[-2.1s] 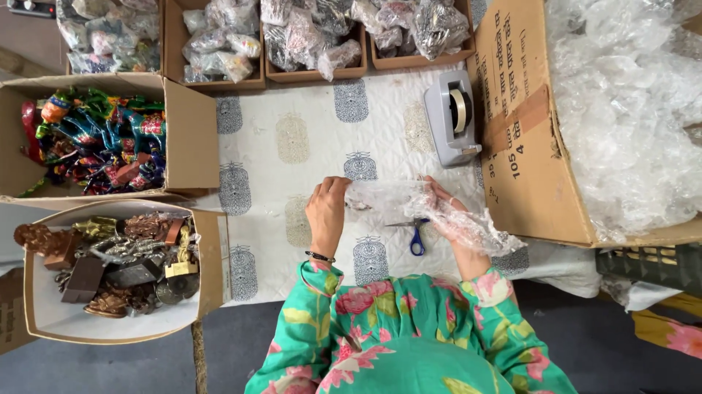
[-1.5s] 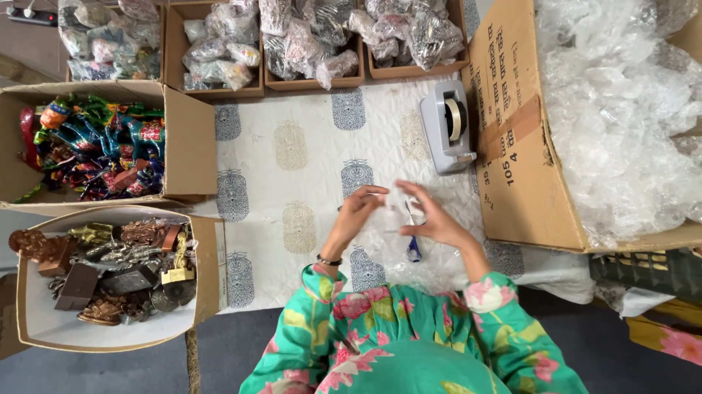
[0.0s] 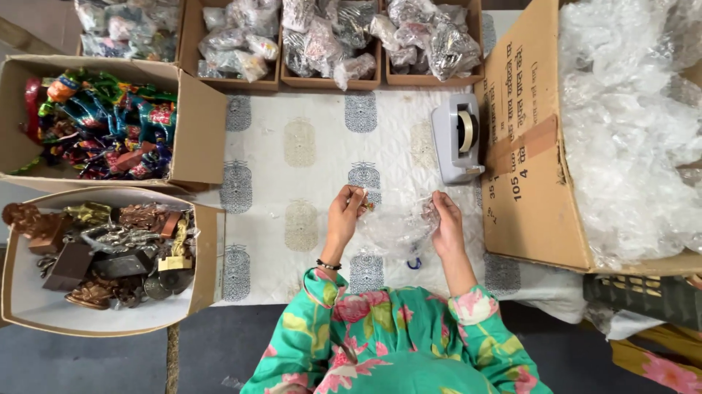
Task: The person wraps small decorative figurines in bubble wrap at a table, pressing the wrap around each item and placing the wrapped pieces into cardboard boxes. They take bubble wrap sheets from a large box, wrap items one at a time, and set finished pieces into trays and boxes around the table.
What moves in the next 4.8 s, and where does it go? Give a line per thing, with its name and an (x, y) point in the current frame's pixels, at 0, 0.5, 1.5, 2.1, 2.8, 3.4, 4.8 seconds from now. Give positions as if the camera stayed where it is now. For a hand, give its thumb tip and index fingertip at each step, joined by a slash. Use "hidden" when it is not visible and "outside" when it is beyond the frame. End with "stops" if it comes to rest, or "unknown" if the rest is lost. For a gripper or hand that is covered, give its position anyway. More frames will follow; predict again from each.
clear bubble wrap sheet: (397, 228) (402, 217) (392, 221) (391, 237) (385, 224) (386, 237) (385, 235)
left hand: (359, 191)/(364, 195) (378, 207)/(354, 200) (352, 190)/(357, 191) (367, 196)/(371, 197) (351, 185)/(344, 173) (381, 214)/(370, 186) (367, 215)/(366, 207)
right hand: (437, 195)/(433, 196) (445, 193)/(439, 189) (428, 205)/(430, 202) (383, 216)/(385, 216) (367, 229)/(385, 199) (405, 206)/(402, 192) (409, 231)/(410, 217)

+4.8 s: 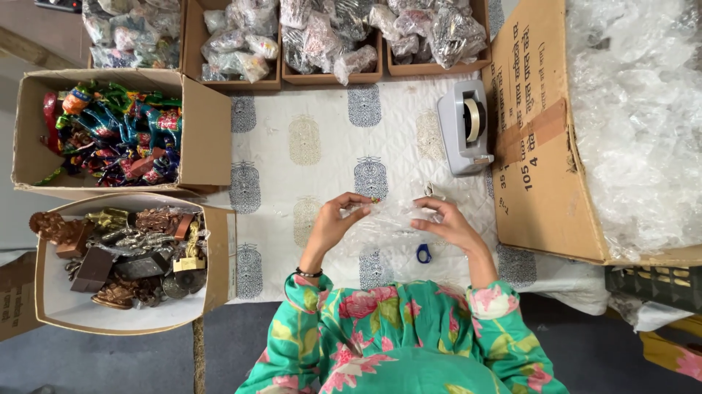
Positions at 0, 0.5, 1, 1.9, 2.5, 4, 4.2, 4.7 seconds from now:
clear bubble wrap sheet: (388, 230) (395, 231) (394, 222) (392, 230) (408, 227) (400, 234) (402, 236) (397, 226)
left hand: (369, 211)/(368, 202) (384, 210)/(376, 207) (366, 204)/(359, 205) (383, 208)/(375, 201) (379, 218)/(381, 216) (384, 209)/(371, 207) (390, 205)/(394, 201) (364, 192)/(345, 194)
right hand: (413, 225)/(413, 211) (417, 204)/(417, 204) (420, 211)/(421, 190) (408, 199)/(406, 199) (435, 183)/(432, 189) (430, 198)/(433, 195) (421, 204)/(430, 196) (418, 206)/(427, 205)

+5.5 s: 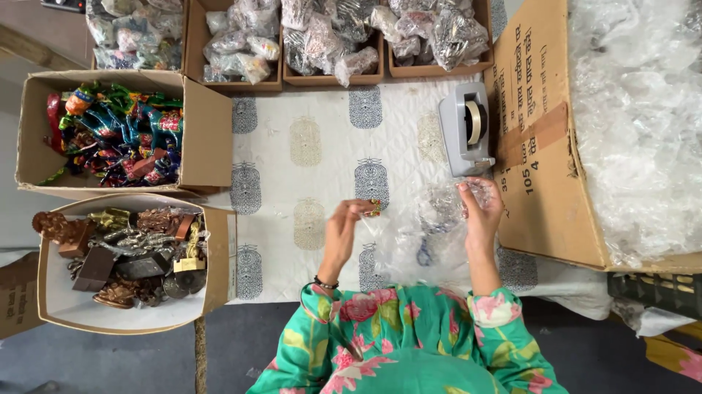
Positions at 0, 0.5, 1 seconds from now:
left hand: (358, 206)/(368, 205) (365, 210)/(368, 208) (377, 209)/(381, 201)

